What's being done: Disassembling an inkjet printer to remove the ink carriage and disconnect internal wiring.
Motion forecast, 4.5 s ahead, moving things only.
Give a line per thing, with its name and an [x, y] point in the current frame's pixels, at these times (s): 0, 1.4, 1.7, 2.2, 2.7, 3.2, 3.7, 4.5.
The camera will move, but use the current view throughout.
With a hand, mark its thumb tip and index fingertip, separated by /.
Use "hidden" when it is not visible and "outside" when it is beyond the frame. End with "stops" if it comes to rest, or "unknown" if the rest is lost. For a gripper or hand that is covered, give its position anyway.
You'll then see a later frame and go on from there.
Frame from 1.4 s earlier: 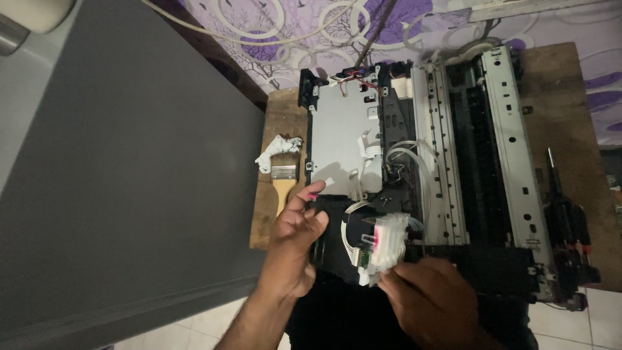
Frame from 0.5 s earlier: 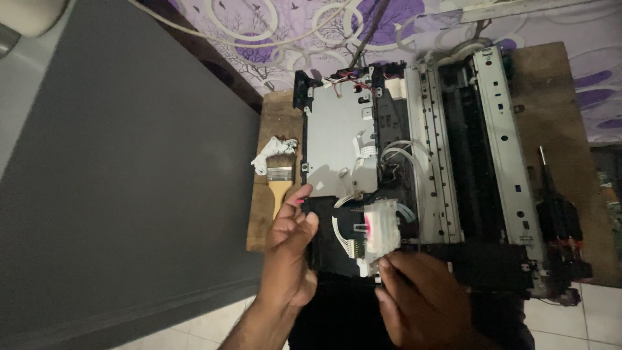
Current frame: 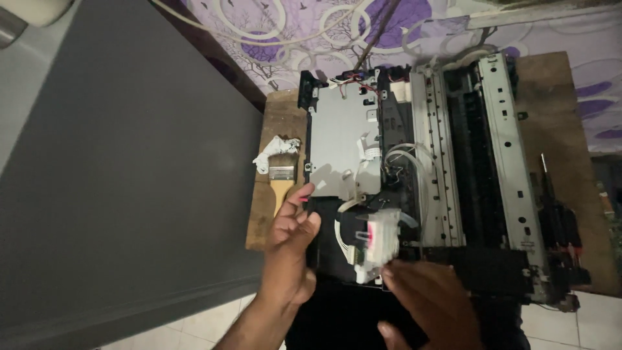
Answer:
ink carriage assembly with colored caps: [369, 245] [338, 272] [334, 273] [322, 259] [327, 264] [333, 264] [310, 256] [290, 258]
white and yellow wire bundle: [350, 200] [350, 200] [350, 200] [350, 200] [350, 200] [350, 200] [350, 200] [348, 214]
left hand: [316, 214]/[313, 187] [284, 299]/[282, 280] [289, 289]/[282, 284] [283, 267]/[276, 281] [295, 279]/[281, 272] [307, 271]/[313, 267] [288, 258]/[279, 247] [283, 224]/[297, 221]
right hand: [383, 325]/[385, 275] [374, 311]/[382, 223] [369, 310]/[373, 216] [356, 294]/[374, 192] [358, 295]/[372, 217] [368, 300]/[373, 244] [362, 299]/[372, 240] [372, 287]/[363, 247]

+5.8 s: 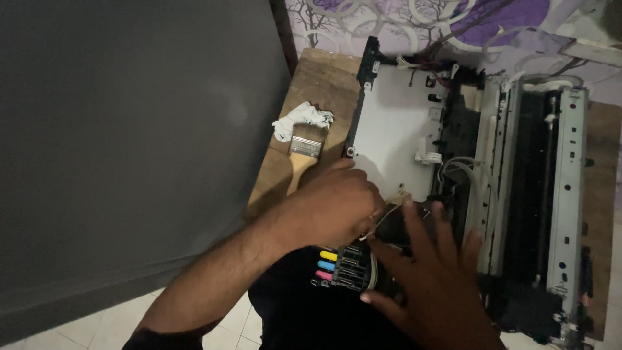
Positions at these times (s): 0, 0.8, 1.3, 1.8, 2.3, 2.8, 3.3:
white and yellow wire bundle: [381, 218] [373, 220] [369, 219] [372, 216] [373, 212] [375, 211] [483, 341]
left hand: [368, 226]/[361, 232] [367, 225]/[371, 232] [365, 223]/[370, 233] [357, 222]/[356, 234] [344, 212]/[342, 224] [352, 222]/[351, 216] [309, 199]/[314, 179]
right hand: [365, 305]/[368, 235] [350, 305]/[363, 235] [350, 303]/[362, 234] [349, 302]/[362, 236] [350, 301]/[366, 241] [352, 314]/[360, 241] outside

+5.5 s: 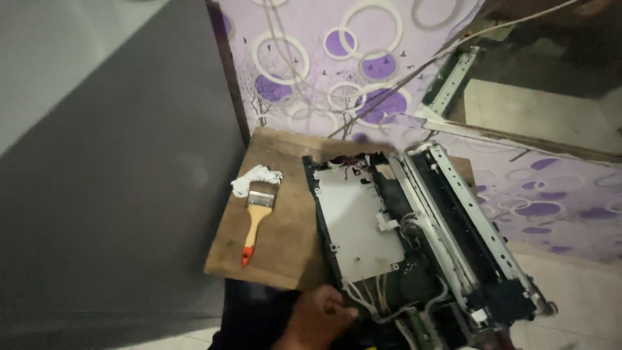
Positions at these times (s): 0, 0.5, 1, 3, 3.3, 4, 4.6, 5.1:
opened inkjet printer chassis: [413, 243] [419, 246] [425, 248] [377, 203] [385, 216] [384, 210] [382, 220] [379, 213]
black and red screwdriver: hidden hidden [557, 343] hidden [502, 284] [499, 237] hidden hidden
left hand: [354, 312]/[341, 308] [299, 219]/[297, 209] [302, 208]/[316, 188] [283, 256]/[275, 240] [277, 263]/[275, 242] [259, 263]/[258, 232] [234, 272]/[237, 255] [237, 269]/[240, 254]

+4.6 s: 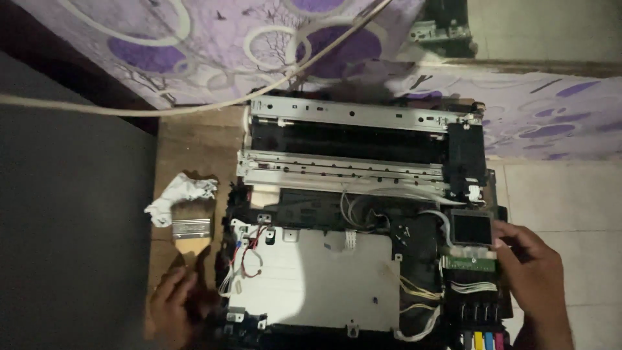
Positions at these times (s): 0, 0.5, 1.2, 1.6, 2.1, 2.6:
left hand: [196, 293]/[194, 275] [199, 288]/[197, 271] [210, 302]/[193, 270] [214, 298]/[192, 269] [214, 296]/[206, 276] [204, 298]/[201, 276]
right hand: [496, 243]/[493, 223] [489, 223]/[481, 216] [531, 228]/[533, 206] [417, 261]/[407, 232] [406, 247]/[394, 232] [422, 251]/[403, 236]

